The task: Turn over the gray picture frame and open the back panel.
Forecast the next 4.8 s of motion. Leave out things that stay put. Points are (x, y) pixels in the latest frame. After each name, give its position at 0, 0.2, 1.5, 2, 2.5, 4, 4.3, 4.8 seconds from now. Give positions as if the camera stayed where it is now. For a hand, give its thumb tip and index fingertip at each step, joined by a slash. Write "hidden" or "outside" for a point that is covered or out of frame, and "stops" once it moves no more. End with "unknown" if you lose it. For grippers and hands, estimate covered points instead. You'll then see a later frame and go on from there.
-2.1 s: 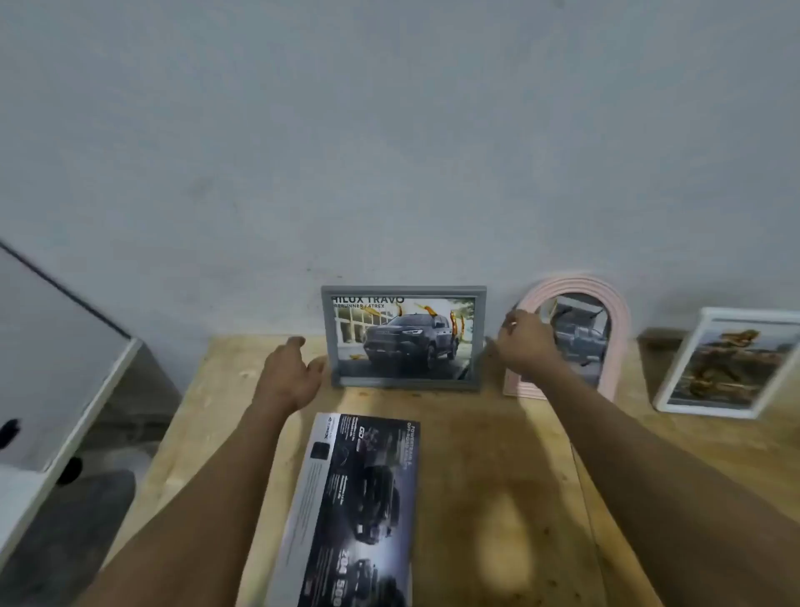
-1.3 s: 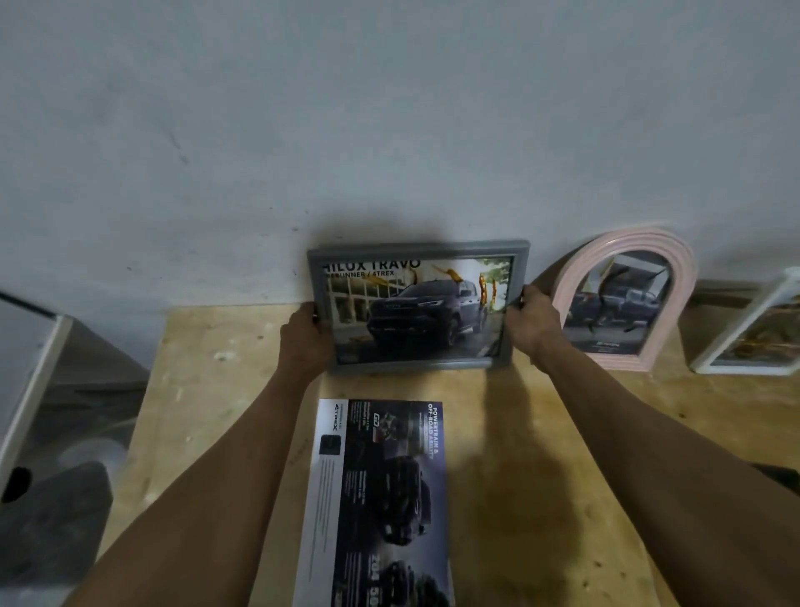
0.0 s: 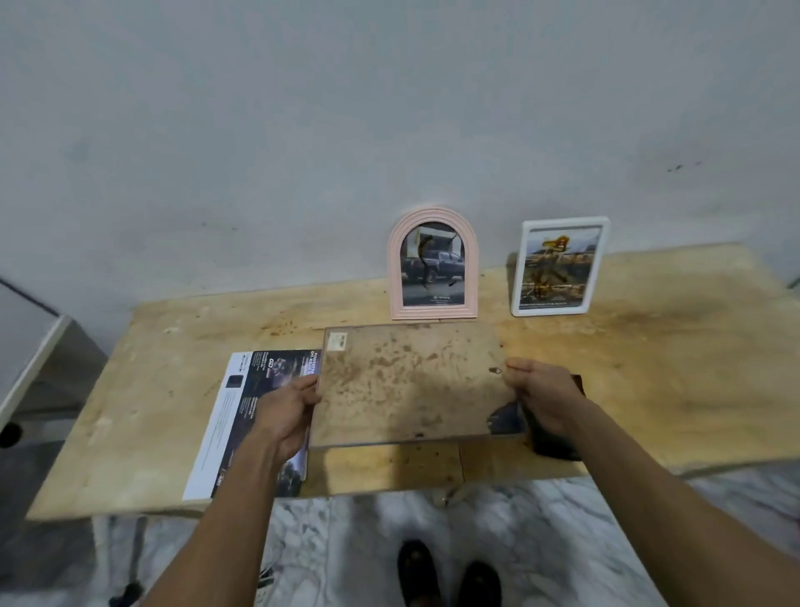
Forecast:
gray picture frame: (416, 384) (421, 400) (425, 410) (427, 411) (428, 410) (429, 412) (427, 410) (421, 412)
stained brown back panel: (414, 383) (418, 399) (425, 408) (428, 408) (439, 407) (466, 404) (465, 407) (462, 392)
Hilux picture with gray car seat print on reverse: (504, 419) (507, 436) hidden (402, 423) stops
left hand: (319, 403)/(337, 381) (338, 412)/(334, 400) (401, 428)/(364, 387) (401, 429)/(359, 386) (402, 427)/(352, 388) (383, 425)/(357, 394) (377, 418)/(371, 399) (409, 389)/(390, 379)
right hand: (505, 380)/(501, 371) (503, 398)/(500, 384) (494, 410)/(514, 409) (490, 409)/(506, 423) (499, 406)/(515, 420) (542, 394)/(543, 395) (545, 397)/(545, 398) (546, 389)/(548, 388)

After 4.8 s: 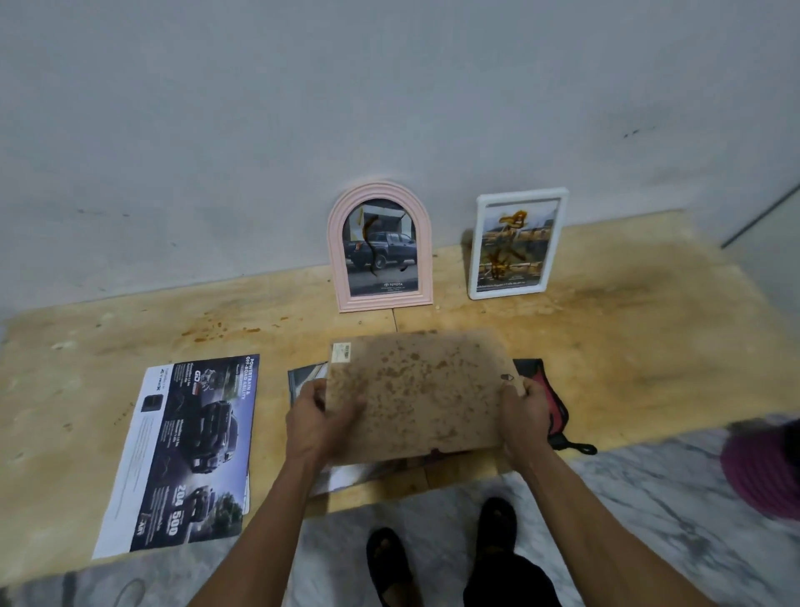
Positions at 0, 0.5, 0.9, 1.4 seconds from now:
stained brown back panel: (421, 394) (556, 351) (565, 341) (557, 341)
left hand: (362, 398)/(339, 387) (509, 374)/(486, 349) (532, 361)/(494, 353) (516, 365)/(496, 359)
right hand: (511, 382)/(511, 379) (624, 355)/(643, 349) (613, 336)/(632, 331) (606, 348)/(621, 337)

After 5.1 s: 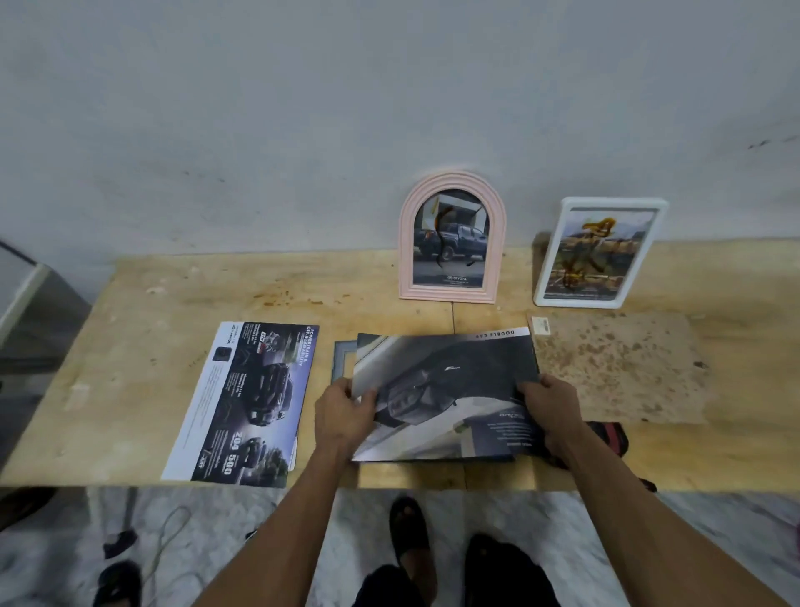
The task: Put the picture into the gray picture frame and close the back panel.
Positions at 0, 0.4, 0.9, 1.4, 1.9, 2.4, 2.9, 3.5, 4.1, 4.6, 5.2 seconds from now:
Hilux picture with gray car seat print on reverse: (448, 395) (384, 392) (254, 384) (137, 415) (130, 400) (133, 402) (124, 402) stops
purple car flyer with dashboard photo on reverse: (244, 400) (244, 400) (244, 400) (244, 400) (244, 400) (244, 400) (251, 402) (247, 397) (277, 374) (415, 390) (419, 388)
left hand: (372, 386)/(363, 397) (309, 421)/(305, 419) (169, 427)/(149, 434) (88, 401)/(79, 401) (90, 404)/(70, 399) (98, 407)/(74, 398) (200, 407)/(188, 402) (205, 404)/(191, 398) (215, 327)/(214, 327) (337, 354)/(325, 342) (351, 376)/(348, 367)
right hand: (519, 389)/(517, 389) (477, 390)/(474, 393) (288, 400)/(291, 389) (170, 399)/(186, 390) (166, 388)/(184, 366) (169, 386)/(197, 365) (268, 403)/(293, 395) (268, 388)/(266, 392) (328, 355)/(338, 358) (515, 360)/(527, 355) (492, 402)/(503, 396)

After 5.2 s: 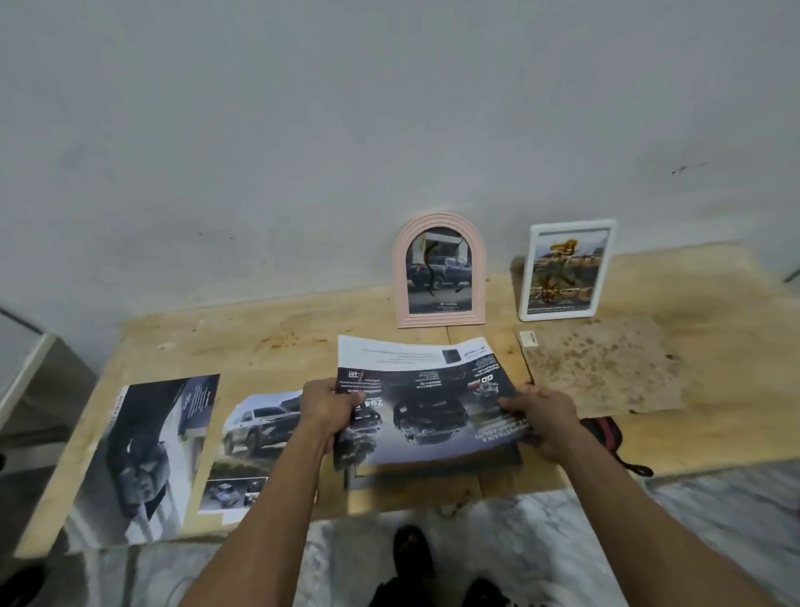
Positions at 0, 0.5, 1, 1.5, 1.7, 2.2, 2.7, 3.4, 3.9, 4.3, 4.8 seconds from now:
purple car flyer with dashboard photo on reverse: (429, 403) (428, 389) (431, 422) (432, 423) (432, 423) (427, 418) stops
left hand: (367, 398)/(363, 391) (375, 409)/(367, 406) (372, 443)/(368, 431) (378, 432)/(355, 439) (378, 432)/(355, 437) (363, 423)/(354, 430) (370, 421)/(347, 416) (387, 448)/(349, 414) (401, 400)/(364, 383) (528, 372)/(503, 358) (559, 368)/(552, 368)
right hand: (496, 407)/(504, 400) (493, 405)/(493, 400) (493, 438)/(489, 418) (495, 423)/(491, 415) (496, 426)/(493, 419) (488, 419)/(495, 413) (488, 405)/(499, 401) (475, 429)/(499, 394) (495, 402)/(516, 382) (626, 376)/(635, 365) (668, 358)/(678, 352)

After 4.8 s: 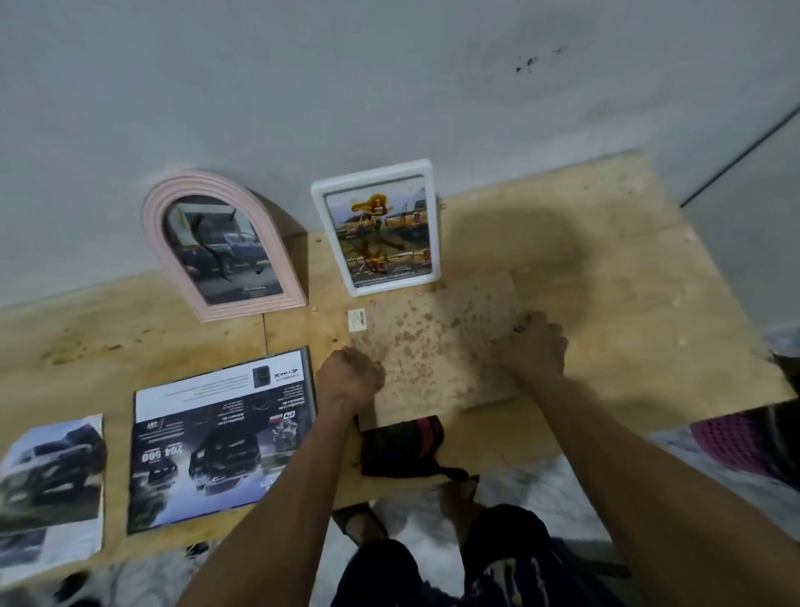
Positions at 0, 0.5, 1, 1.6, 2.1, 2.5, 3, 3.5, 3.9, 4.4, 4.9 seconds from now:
stained brown back panel: (438, 349) (395, 385) (254, 439) (267, 425) (263, 427) (244, 434) (233, 438) (228, 439) stops
left hand: (374, 366)/(362, 370) (335, 387)/(297, 388) (183, 457)/(159, 461) (155, 474)/(144, 439) (155, 469)/(143, 443) (147, 460)/(147, 447) (178, 464)/(142, 438) (199, 480)/(162, 426) (213, 499)/(168, 426) (215, 485)/(178, 402) (217, 480)/(183, 396)
right hand: (507, 338)/(525, 324) (463, 342)/(491, 353) (294, 416)/(340, 382) (295, 406)/(337, 371) (294, 408)/(340, 377) (276, 418)/(320, 388) (261, 429)/(311, 394) (263, 448)/(303, 389) (266, 484)/(289, 404) (230, 466)/(264, 376) (226, 457)/(265, 378)

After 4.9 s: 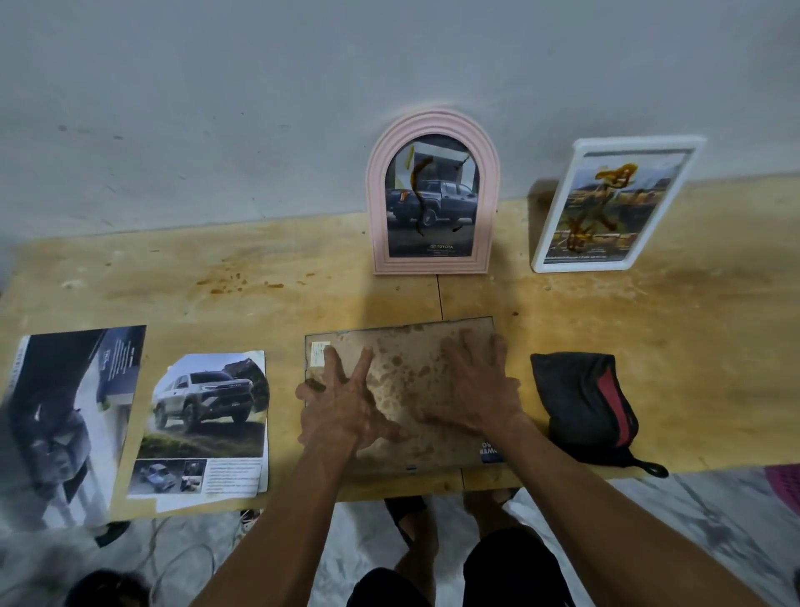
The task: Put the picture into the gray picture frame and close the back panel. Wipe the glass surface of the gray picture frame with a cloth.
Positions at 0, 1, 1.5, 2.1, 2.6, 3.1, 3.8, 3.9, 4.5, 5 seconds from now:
gray picture frame: (404, 395) (406, 397) (402, 342) (412, 389) (421, 412) (422, 402) stops
purple car flyer with dashboard photo on reverse: (492, 452) (493, 445) (402, 342) (412, 386) (421, 411) (422, 401) stops
black and red cloth: (585, 405) (585, 405) (585, 405) (585, 405) (585, 405) (585, 405) (585, 405) (589, 407) (579, 403) (514, 362)
left hand: (408, 435)/(368, 344) (342, 430)/(323, 444) (245, 339)/(275, 345) (279, 363)/(284, 371) (327, 424)/(312, 395) (333, 420)/(316, 392) (337, 412)/(329, 394) (336, 406)/(324, 380) (330, 405)/(320, 368) (329, 405)/(320, 366)
right hand: (417, 413)/(448, 339) (495, 411)/(512, 398) (545, 315)/(524, 308) (533, 341)/(528, 322) (516, 401)/(513, 398) (513, 391)/(516, 377) (561, 383)/(566, 357) (554, 382)/(562, 354) (563, 385)/(568, 369) (523, 342)/(519, 343)

